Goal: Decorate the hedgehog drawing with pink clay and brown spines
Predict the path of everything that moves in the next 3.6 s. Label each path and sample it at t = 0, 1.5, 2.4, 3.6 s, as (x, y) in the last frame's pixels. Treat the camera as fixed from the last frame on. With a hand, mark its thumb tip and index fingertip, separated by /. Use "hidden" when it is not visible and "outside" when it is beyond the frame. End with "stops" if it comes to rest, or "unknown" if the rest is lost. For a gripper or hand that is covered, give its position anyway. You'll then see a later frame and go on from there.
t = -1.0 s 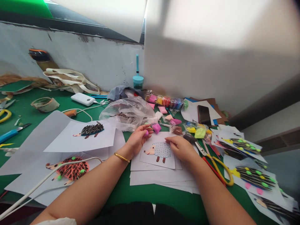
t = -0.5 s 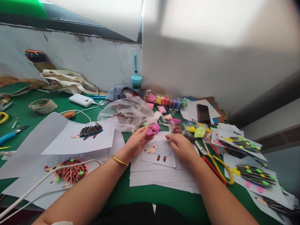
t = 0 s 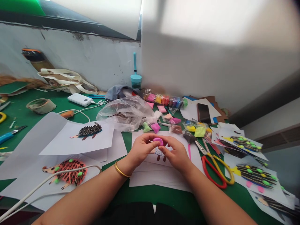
right hand: (159, 147)/(156, 137) (162, 145)/(162, 136) (163, 145)/(163, 134) (160, 147)/(161, 137)

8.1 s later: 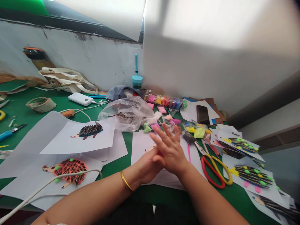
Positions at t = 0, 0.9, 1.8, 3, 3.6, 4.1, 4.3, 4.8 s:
left hand: (164, 144)/(172, 141) (165, 144)/(164, 148) (164, 144)/(164, 146) (162, 142)/(161, 144) (160, 141)/(159, 143) (160, 140)/(160, 143) (162, 143)/(161, 133) (162, 143)/(162, 134)
right hand: (152, 161)/(150, 135) (160, 149)/(158, 139) (159, 148)/(157, 138) (157, 150)/(157, 139) (157, 147)/(155, 144) (156, 149)/(155, 143) (158, 145)/(156, 147) (159, 145)/(155, 145)

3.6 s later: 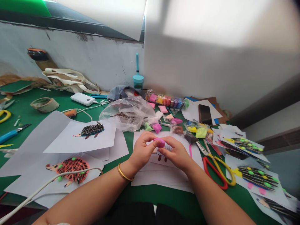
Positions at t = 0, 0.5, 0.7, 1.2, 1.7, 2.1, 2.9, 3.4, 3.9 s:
left hand: (161, 141)/(160, 143) (161, 140)/(161, 143) (163, 143)/(162, 133) (163, 143)/(162, 134) (163, 144)/(163, 137) (160, 141)/(161, 134) (162, 142)/(162, 143) (162, 142)/(163, 144) (160, 140)/(160, 142)
right hand: (158, 147)/(156, 143) (157, 148)/(155, 143) (159, 145)/(156, 147) (160, 144)/(156, 145) (157, 146)/(156, 149) (159, 145)/(156, 147) (157, 147)/(155, 148) (158, 147)/(158, 150) (158, 147)/(158, 148)

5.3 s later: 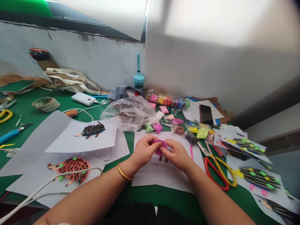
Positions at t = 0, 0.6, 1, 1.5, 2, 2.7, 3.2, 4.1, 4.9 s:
left hand: (163, 143)/(162, 144) (159, 137)/(158, 139) (162, 141)/(160, 142) (164, 142)/(162, 145) (163, 142)/(160, 145) (164, 141)/(159, 142) stops
right hand: (160, 147)/(159, 151) (161, 144)/(161, 148) (157, 156)/(159, 132) (157, 157)/(157, 137) (157, 156)/(157, 136) (208, 115)/(213, 112) (200, 118)/(211, 110) (201, 115)/(211, 108) (199, 118)/(212, 112)

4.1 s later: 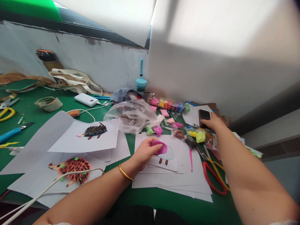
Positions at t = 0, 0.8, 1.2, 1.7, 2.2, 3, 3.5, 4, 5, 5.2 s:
pink clay piece: (159, 148) (159, 147) (158, 147) (159, 147) (159, 147) (165, 147) (166, 148) (164, 150) (164, 150) (162, 151)
right hand: (200, 119)/(210, 113) (198, 122)/(211, 117) (197, 123)/(209, 116) (198, 122)/(212, 114) (163, 147)/(161, 145) (166, 147)/(168, 150) (167, 145)/(166, 150) (165, 147)/(163, 151) (164, 149)/(162, 151) (163, 151)/(161, 153)

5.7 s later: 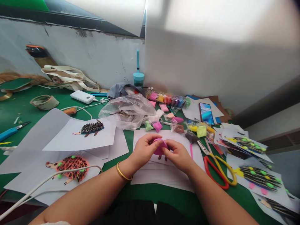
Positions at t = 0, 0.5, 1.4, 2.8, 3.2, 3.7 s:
right hand: (161, 148)/(159, 149) (162, 146)/(162, 149) (161, 147)/(161, 150) (164, 142)/(163, 145) (167, 140)/(165, 140) (164, 143)/(163, 146)

